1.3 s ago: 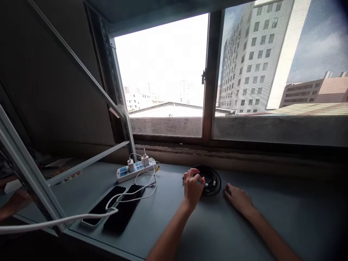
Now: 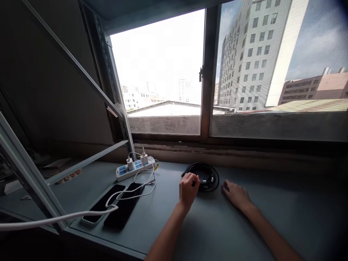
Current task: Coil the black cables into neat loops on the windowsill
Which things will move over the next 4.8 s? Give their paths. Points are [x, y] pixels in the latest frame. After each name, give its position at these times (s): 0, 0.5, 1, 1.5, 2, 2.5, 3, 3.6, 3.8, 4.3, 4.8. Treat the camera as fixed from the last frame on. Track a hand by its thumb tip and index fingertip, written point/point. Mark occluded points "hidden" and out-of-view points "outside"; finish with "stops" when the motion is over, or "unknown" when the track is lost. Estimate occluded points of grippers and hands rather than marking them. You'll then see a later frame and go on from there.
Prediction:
left hand: [197, 177]/[198, 184] [206, 179]/[204, 192] [212, 185]/[210, 196] [211, 184]/[210, 195] [210, 184]/[208, 195] [202, 179]/[201, 185] [195, 181]/[195, 188] [187, 181]/[190, 179] [186, 182]/[190, 182] [189, 181]/[193, 183] [190, 181]/[194, 184]
right hand: [224, 185]/[225, 189] [223, 185]/[225, 189] [224, 185]/[227, 189] [225, 183]/[227, 189] [225, 184]/[227, 189] [224, 184]/[227, 190] [226, 186]/[227, 191] [226, 180]/[222, 182] [224, 182]/[221, 184] [222, 189]/[219, 188] [223, 190]/[219, 189]

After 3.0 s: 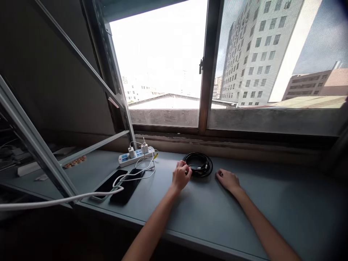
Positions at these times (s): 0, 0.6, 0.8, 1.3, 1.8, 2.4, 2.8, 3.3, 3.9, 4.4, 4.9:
left hand: [189, 167]/[189, 173] [183, 167]/[185, 166] [181, 168]/[185, 169] [184, 168]/[188, 170] [185, 168]/[188, 170] [185, 168]/[189, 170] [185, 168]/[188, 170] [183, 166]/[187, 169] [182, 164]/[181, 167] [181, 160]/[180, 162] [185, 162]/[186, 163]
right hand: [217, 173]/[218, 177] [217, 168]/[215, 169] [216, 169]/[213, 171] [214, 175]/[212, 174] stops

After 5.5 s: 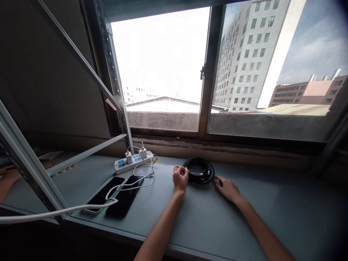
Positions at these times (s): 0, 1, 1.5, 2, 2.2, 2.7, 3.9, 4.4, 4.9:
left hand: [185, 168]/[186, 172] [188, 168]/[186, 177] [187, 168]/[186, 177] [185, 168]/[185, 177] [184, 168]/[184, 176] [182, 170]/[181, 174] [195, 172]/[195, 165] [201, 184]/[200, 176] [203, 185]/[199, 183]

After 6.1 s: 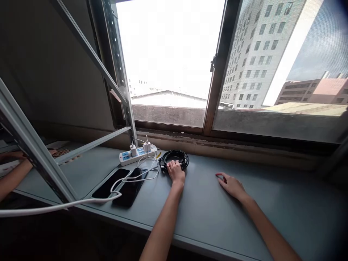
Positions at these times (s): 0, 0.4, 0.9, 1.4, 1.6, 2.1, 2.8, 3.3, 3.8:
short black HDMI cable: [176, 162] [175, 163] [175, 161] [175, 161] [175, 162] [174, 162] [169, 153] [189, 166] [203, 198]
left hand: [178, 170]/[178, 163] [186, 163]/[181, 158] [185, 163]/[182, 161] [182, 163]/[179, 162] [180, 164]/[177, 163] [181, 166]/[179, 166] [171, 158]/[173, 157] [195, 176]/[193, 173] [207, 207]/[197, 216]
right hand: [220, 179]/[217, 177] [220, 180]/[217, 176] [220, 179]/[216, 176] [219, 179]/[216, 176] [219, 179]/[216, 175] [219, 179]/[216, 176] [220, 178]/[216, 176] [220, 177]/[216, 176] [223, 184]/[219, 183]

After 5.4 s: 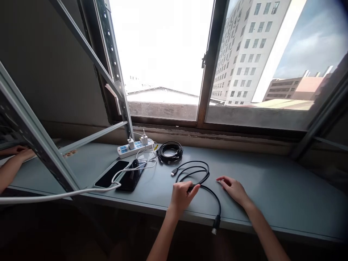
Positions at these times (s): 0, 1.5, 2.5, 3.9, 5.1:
short black HDMI cable: [194, 178] [191, 177] [191, 179] [197, 179] [211, 126]
left hand: [198, 185]/[187, 194] [186, 186]/[188, 188] [178, 180]/[184, 188] [197, 179]/[200, 187] [207, 113]/[204, 125]

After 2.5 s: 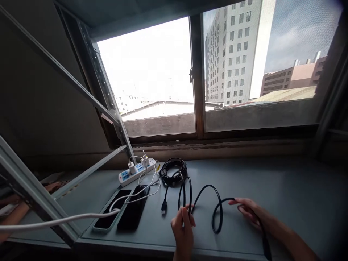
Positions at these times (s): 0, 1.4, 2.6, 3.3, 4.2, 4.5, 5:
short black HDMI cable: [200, 203] [206, 205] [210, 141] [208, 134] [207, 137] [206, 134] [212, 136]
left hand: [185, 208]/[194, 217] [206, 207]/[211, 215] [203, 129]/[202, 142] [176, 124]/[183, 135] [197, 130]/[203, 146] [201, 129]/[206, 146] [213, 131]/[216, 151]
right hand: [233, 197]/[230, 206] [205, 194]/[210, 198] [217, 132]/[212, 133] [235, 131]/[229, 129] [212, 136]/[203, 135] [221, 132]/[212, 128] [222, 128]/[212, 127]

